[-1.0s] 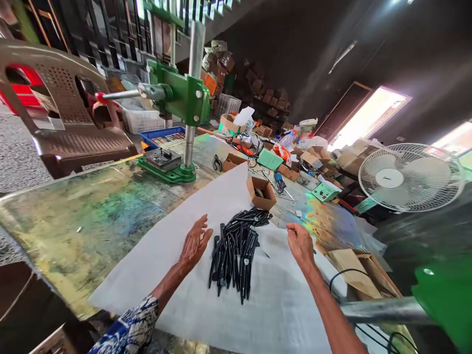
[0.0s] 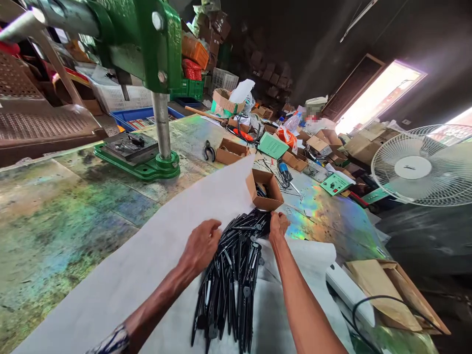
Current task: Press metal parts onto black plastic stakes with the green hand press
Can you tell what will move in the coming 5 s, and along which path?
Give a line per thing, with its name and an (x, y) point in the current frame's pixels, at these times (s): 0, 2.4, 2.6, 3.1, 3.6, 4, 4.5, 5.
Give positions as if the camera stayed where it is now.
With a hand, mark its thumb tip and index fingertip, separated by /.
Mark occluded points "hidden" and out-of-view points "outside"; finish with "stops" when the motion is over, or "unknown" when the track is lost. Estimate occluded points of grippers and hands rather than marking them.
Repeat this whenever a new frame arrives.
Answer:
bunch of black plastic stakes: (232, 270) (241, 280) (239, 283) (235, 297) (229, 315) (230, 329) outside (233, 302)

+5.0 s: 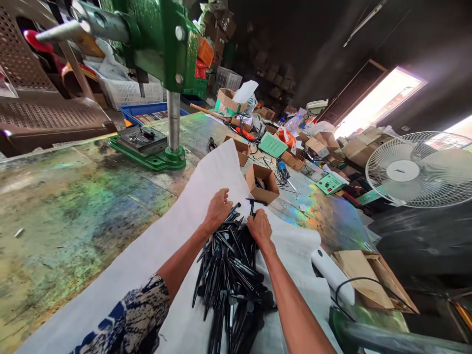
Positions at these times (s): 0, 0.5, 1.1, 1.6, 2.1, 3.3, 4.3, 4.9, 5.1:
bunch of black plastic stakes: (232, 277) (231, 280) (230, 287) (231, 286) (232, 291) (225, 292) (224, 301) (224, 299) (226, 294)
left hand: (229, 203)/(229, 189) (237, 218)/(235, 207) (236, 218)/(235, 211) (227, 229)/(227, 221) (205, 246)/(211, 243) (231, 216)/(239, 211) (229, 219)/(239, 210) (231, 218)/(237, 209) (233, 224)/(240, 212)
right hand: (254, 218)/(255, 214) (252, 218)/(253, 211) (248, 260)/(241, 248) (237, 299)/(229, 274) (256, 238)/(249, 233) unknown

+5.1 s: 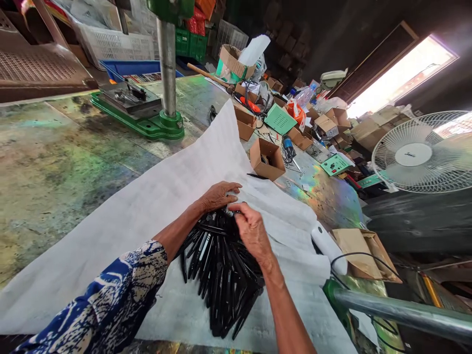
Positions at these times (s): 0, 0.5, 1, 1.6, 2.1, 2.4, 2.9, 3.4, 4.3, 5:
black plastic stake: hidden hidden (284, 220) (273, 277) (273, 277) (273, 277) (273, 277) hidden hidden hidden
black plastic stake: (257, 176) (257, 176) (257, 176) (257, 176) (252, 177) (268, 180) (288, 273) (276, 274) (276, 279) (276, 279)
left hand: (235, 199)/(243, 188) (233, 202)/(243, 190) (232, 201)/(243, 190) (230, 199)/(242, 189) (231, 198)/(242, 188) (231, 197)/(241, 187) (231, 197)/(241, 188) (231, 197)/(241, 190) (233, 199)/(241, 194) (236, 207)/(242, 206)
right hand: (239, 216)/(229, 212) (258, 220)/(262, 223) (286, 201)/(288, 207) (268, 196)/(263, 198) (253, 178)/(252, 176) (268, 183)/(266, 182) (289, 284)/(288, 275) (294, 296)/(276, 275) (263, 221)/(254, 208) (249, 208)/(244, 202)

